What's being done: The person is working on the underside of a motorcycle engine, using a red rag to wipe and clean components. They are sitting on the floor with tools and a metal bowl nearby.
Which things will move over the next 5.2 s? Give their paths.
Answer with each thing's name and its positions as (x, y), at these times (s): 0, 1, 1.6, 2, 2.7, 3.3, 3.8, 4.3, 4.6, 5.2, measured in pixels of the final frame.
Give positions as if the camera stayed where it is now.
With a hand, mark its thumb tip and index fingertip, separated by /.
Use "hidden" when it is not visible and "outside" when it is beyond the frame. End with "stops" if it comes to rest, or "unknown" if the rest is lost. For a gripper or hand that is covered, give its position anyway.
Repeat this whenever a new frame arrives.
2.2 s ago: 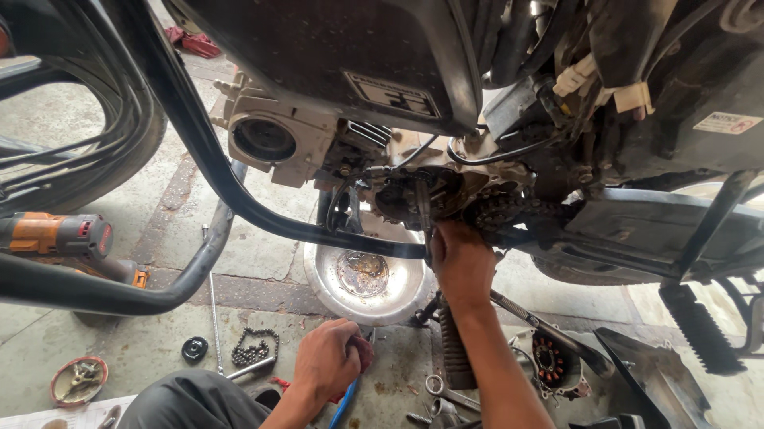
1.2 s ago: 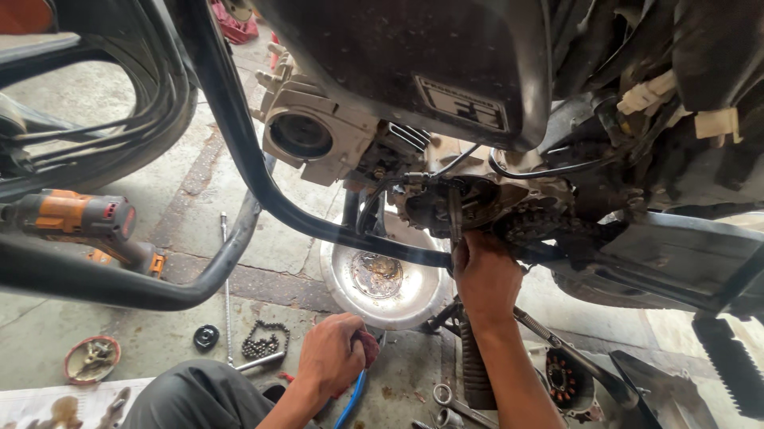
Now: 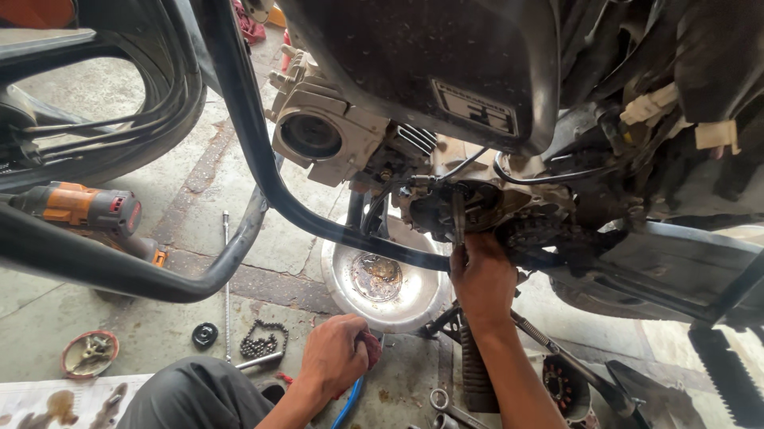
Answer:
red rag: (371, 348) (375, 350) (379, 343) (383, 342) (367, 341) (345, 348) (350, 300) (350, 299) (347, 303) (345, 296)
left hand: (357, 344)/(361, 341) (364, 346)/(368, 344) (366, 337)/(369, 333) (370, 337)/(373, 334) (351, 332)/(361, 332) (369, 281)/(363, 266) (362, 230)/(361, 238) (363, 228)/(362, 234) stops
right hand: (454, 247)/(460, 243) (448, 243)/(455, 239) (455, 251)/(464, 259) (441, 257)/(450, 253) (438, 261)/(429, 271) (440, 254)/(429, 260) (438, 250)/(427, 256) (434, 248)/(424, 254) (427, 247)/(414, 253) (426, 246)/(415, 252)

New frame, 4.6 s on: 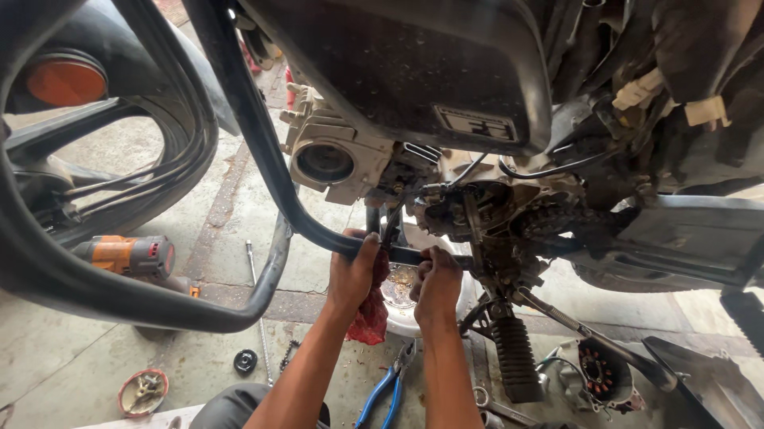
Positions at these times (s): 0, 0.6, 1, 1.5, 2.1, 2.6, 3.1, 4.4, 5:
flat metal scraper blade: hidden hidden hidden (436, 244) (432, 241) (422, 242) (412, 275) (485, 334) hidden
left hand: (373, 237)/(375, 243) (371, 236)/(372, 241) (369, 235)/(370, 238) (366, 234)/(370, 237) (365, 233)/(368, 236) (364, 235)/(367, 237) (366, 242)/(369, 259) (381, 265)/(378, 260) (440, 237)/(412, 241)
right hand: (440, 247)/(428, 255) (439, 247)/(429, 254) (431, 248)/(414, 250) (433, 246)/(423, 255) (430, 248)/(421, 253) (422, 251)/(414, 253) (417, 276)/(416, 285) (482, 336)/(481, 324) (469, 241)/(476, 245)

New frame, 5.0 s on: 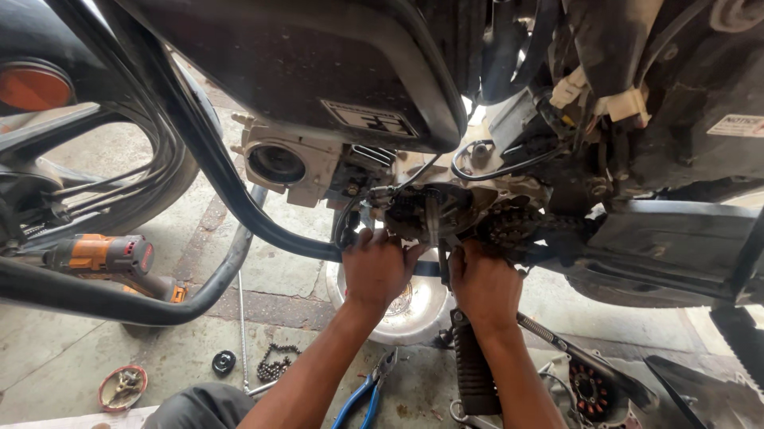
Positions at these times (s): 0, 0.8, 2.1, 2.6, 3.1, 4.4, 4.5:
red rag: hidden hidden (358, 303) (354, 314) hidden (452, 292) (428, 341)
flat metal scraper blade: hidden hidden hidden hidden hidden (494, 355) (498, 335)
left hand: (424, 244)/(398, 248) (429, 246)/(410, 242) (430, 243)/(410, 241) (429, 243)/(412, 245) (428, 243)/(412, 242) (432, 291)/(438, 285) (415, 325)/(425, 316)
right hand: (456, 249)/(464, 254) (455, 255)/(464, 254) (454, 250)/(460, 251) (450, 254)/(455, 243) (448, 258)/(458, 266) (501, 371)/(491, 360) (511, 356)/(496, 352)

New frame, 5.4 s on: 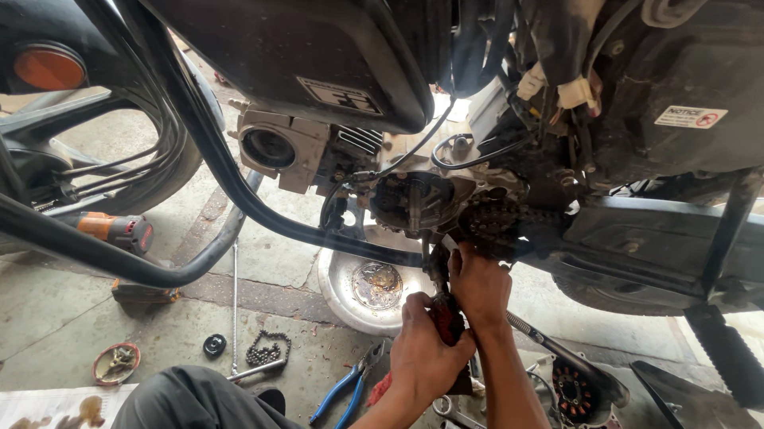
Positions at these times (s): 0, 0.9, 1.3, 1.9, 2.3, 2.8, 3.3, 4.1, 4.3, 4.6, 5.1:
left hand: (468, 334)/(427, 304) (471, 338)/(431, 310) (472, 339)/(430, 308) (473, 340)/(432, 313) (474, 337)/(434, 314) (470, 336)/(430, 308) (472, 340)/(428, 307) (475, 342)/(435, 316) stops

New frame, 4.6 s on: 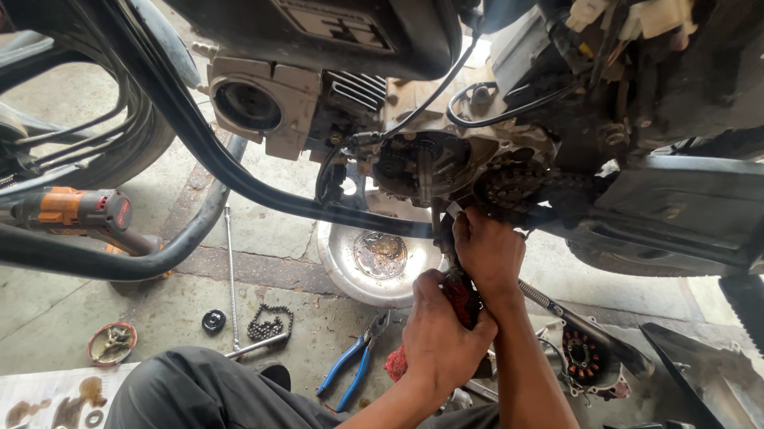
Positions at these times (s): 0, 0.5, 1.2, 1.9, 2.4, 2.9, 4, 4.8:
red rag: (458, 298) (459, 297) (464, 300) (463, 302) (343, 327) (361, 329) (356, 325) (354, 321)
left hand: (484, 311)/(441, 282) (487, 312)/(443, 284) (490, 314)/(444, 280) (493, 314)/(449, 280) (358, 326)/(340, 301) (375, 331)/(356, 306) (372, 325)/(350, 301) (369, 322)/(345, 299)
right hand: (460, 216)/(466, 224) (454, 215)/(462, 221) (461, 223)/(475, 203) (459, 202)/(460, 216) (475, 199)/(471, 215) (481, 203)/(477, 218) (477, 202)/(471, 216) (475, 200)/(470, 216)

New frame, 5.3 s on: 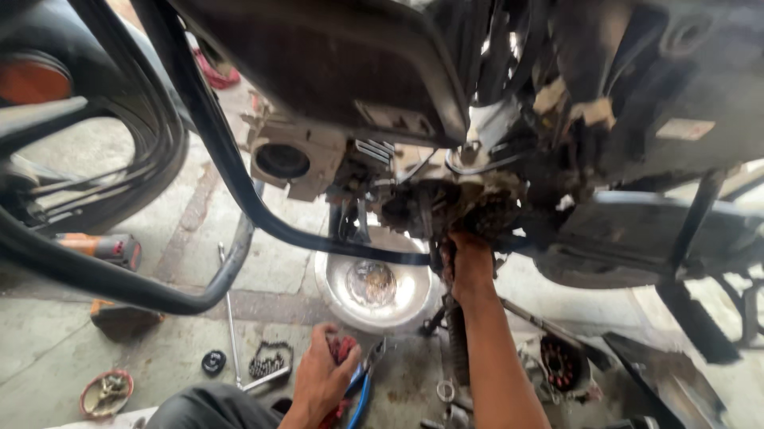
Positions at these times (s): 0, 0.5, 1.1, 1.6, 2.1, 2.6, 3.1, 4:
red rag: (341, 350) (342, 351) (341, 352) (328, 376) (343, 398) (357, 410) (369, 420) (466, 230)
flat metal scraper blade: hidden hidden hidden hidden (404, 392) (373, 390) (358, 387) (328, 380)
left hand: (356, 349)/(331, 329) (357, 350)/(331, 330) (357, 350)/(331, 331) (331, 330)/(335, 322) (346, 360)/(346, 340) (356, 364)/(363, 354) outside (331, 355)/(336, 342)
right hand: (452, 230)/(447, 242) (457, 233)/(453, 244) (454, 231)/(450, 244) (422, 311)/(412, 337) (397, 395)/(396, 387) (366, 402)/(369, 382) (362, 407)/(364, 388) (476, 245)/(494, 221)

